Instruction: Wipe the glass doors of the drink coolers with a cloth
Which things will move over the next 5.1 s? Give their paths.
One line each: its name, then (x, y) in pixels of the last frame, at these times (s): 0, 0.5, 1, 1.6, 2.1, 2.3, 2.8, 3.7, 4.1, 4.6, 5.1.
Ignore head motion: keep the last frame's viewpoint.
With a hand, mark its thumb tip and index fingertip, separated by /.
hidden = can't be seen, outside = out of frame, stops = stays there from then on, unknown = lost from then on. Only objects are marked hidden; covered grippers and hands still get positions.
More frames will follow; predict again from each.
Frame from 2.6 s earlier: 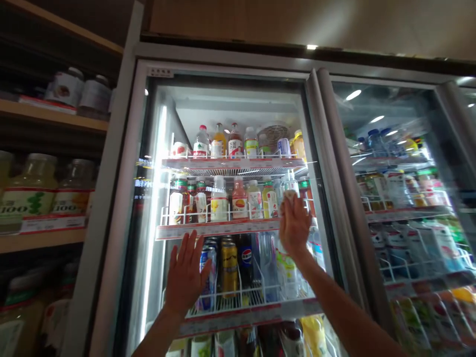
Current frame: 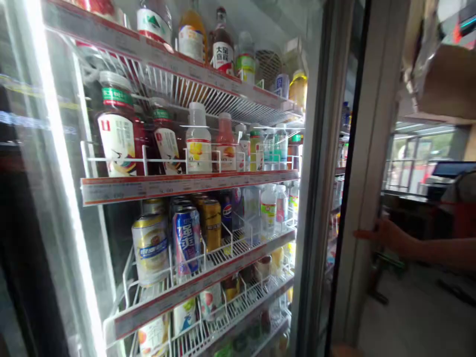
small beige cloth: hidden hidden (312, 206) (262, 105) (98, 109) (104, 23) (129, 52) (120, 11) outside (178, 31) (252, 119)

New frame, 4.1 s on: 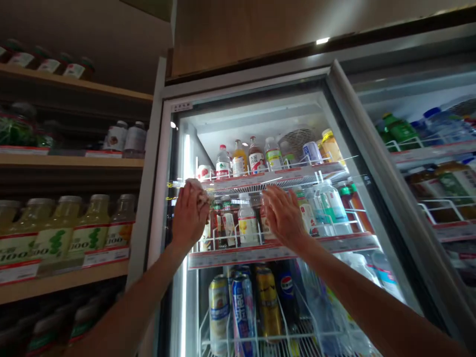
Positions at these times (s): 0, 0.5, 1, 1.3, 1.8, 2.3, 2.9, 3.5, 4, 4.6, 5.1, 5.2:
small beige cloth: (196, 191) (218, 189) (266, 208) (224, 189) (268, 200) (242, 205) (189, 217) (274, 221) (268, 197) (330, 221) (272, 185) (266, 183)
left hand: (221, 210)/(217, 198) (231, 204)/(229, 188) (260, 222)/(262, 201) (238, 205)/(232, 186) (253, 211)/(260, 192) (241, 228)/(245, 208) (215, 231)/(207, 209) (259, 238)/(269, 221) (278, 217)/(282, 198) (312, 228)/(324, 210) (287, 207)/(291, 188) (281, 204)/(280, 184)
right hand: (270, 207)/(261, 193) (267, 208)/(261, 195) (274, 208)/(267, 193) (309, 193)/(305, 178) (306, 200)/(301, 185) (311, 201)/(303, 188) (315, 204)/(307, 189) (323, 215)/(315, 198) (350, 213)/(343, 194) (357, 214)/(347, 195) stops

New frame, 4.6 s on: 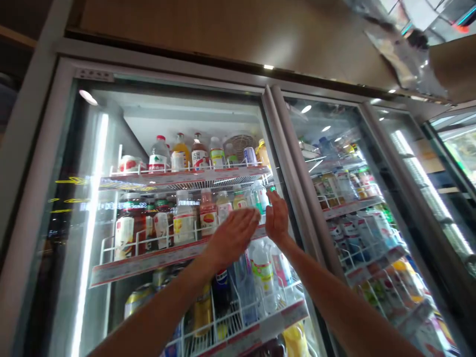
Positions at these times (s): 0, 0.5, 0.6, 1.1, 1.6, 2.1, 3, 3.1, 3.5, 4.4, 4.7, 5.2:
small beige cloth: (251, 215) (205, 184) (199, 182) (240, 227) (207, 203) (236, 195) (244, 227) (270, 214) (269, 212) (212, 246) (216, 241) (264, 227)
left hand: (237, 222)/(247, 206) (218, 205)/(222, 187) (212, 203)/(213, 183) (227, 237)/(240, 223) (215, 230)/(208, 204) (171, 258)/(153, 230) (161, 273)/(146, 249) (165, 284)/(149, 261) unknown
right hand: (269, 208)/(264, 194) (268, 208)/(264, 195) (268, 208)/(263, 196) (267, 208)/(263, 197) (221, 228)/(214, 207) (236, 211)/(231, 196) (247, 242)/(239, 224) (263, 230)/(264, 211) (260, 232)/(263, 212) (231, 250)/(224, 230) (237, 246)/(234, 224) (260, 244)/(260, 223)

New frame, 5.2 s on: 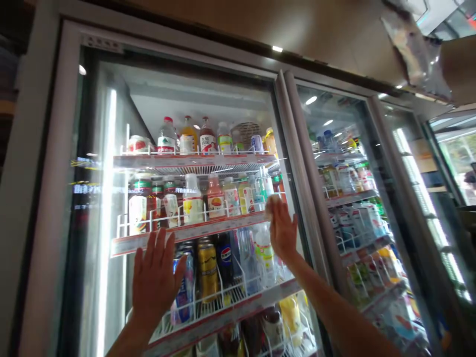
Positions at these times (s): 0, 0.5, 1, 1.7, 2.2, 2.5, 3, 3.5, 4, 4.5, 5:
small beige cloth: (272, 207) (273, 217) (239, 253) (241, 253) (246, 254) (219, 264) (212, 238) (138, 253) (95, 219) (53, 224) (79, 164)
left hand: (183, 254)/(174, 233) (170, 285)/(161, 263) (160, 307)/(156, 284) (160, 307)/(157, 285) (160, 308)/(156, 286) (160, 308)/(156, 286) (155, 315)/(154, 290) outside (38, 356)/(29, 316) (23, 285)/(1, 250) (62, 248)/(49, 217)
right hand: (267, 223)/(269, 204) (266, 237)/(272, 218) (258, 262)/(254, 243) (255, 263)/(253, 244) (255, 265)/(251, 248) (240, 270)/(232, 253) (213, 267)/(206, 245) (145, 285)/(128, 270) (118, 249)/(85, 234) (77, 235)/(51, 221) (100, 181)/(82, 166)

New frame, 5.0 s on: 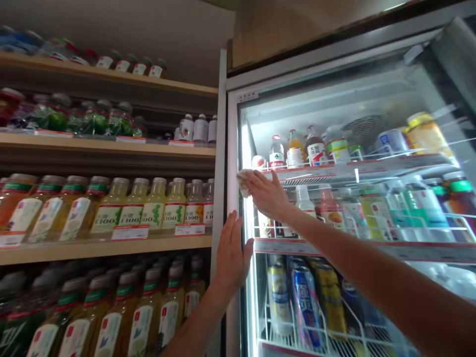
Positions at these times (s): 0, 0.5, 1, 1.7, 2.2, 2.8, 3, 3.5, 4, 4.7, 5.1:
small beige cloth: (245, 180) (260, 159) (245, 176) (289, 160) (268, 205) (250, 194) (255, 189) (284, 216) (266, 197) (278, 202) (265, 199)
left hand: (249, 239)/(244, 217) (256, 233)/(245, 212) (254, 235)/(242, 214) (267, 230)/(251, 208) (264, 230)/(252, 209) (268, 218)/(258, 196) (271, 192)/(263, 182) (291, 233)/(294, 223) (283, 222)/(283, 204) (287, 230)/(295, 210) (284, 228)/(289, 209)
right hand: (255, 192)/(245, 181) (266, 178)/(256, 165) (253, 191)/(241, 182) (288, 183)/(281, 168) (281, 211)/(267, 198) (256, 218)/(247, 198) (277, 200)/(264, 188) (294, 180)/(285, 172) (295, 179)/(285, 171) (325, 189)/(317, 176) (328, 192)/(318, 180)

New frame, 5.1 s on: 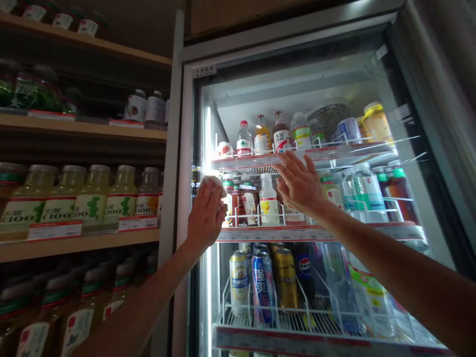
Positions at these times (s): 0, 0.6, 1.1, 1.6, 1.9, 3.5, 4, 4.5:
small beige cloth: (212, 187) (286, 236) (259, 176) (276, 193) (296, 182) hidden hidden (348, 308)
left hand: (234, 218)/(235, 197) (268, 245)/(285, 228) (275, 209)/(280, 185) (278, 233)/(269, 201) (250, 234)/(236, 205) (287, 309)/(266, 268) (302, 351)/(278, 299) outside/(279, 319)
right hand: (279, 179)/(271, 167) (287, 175)/(279, 162) (322, 200)/(311, 182) (268, 221)/(266, 197) (305, 188)/(297, 172) unknown

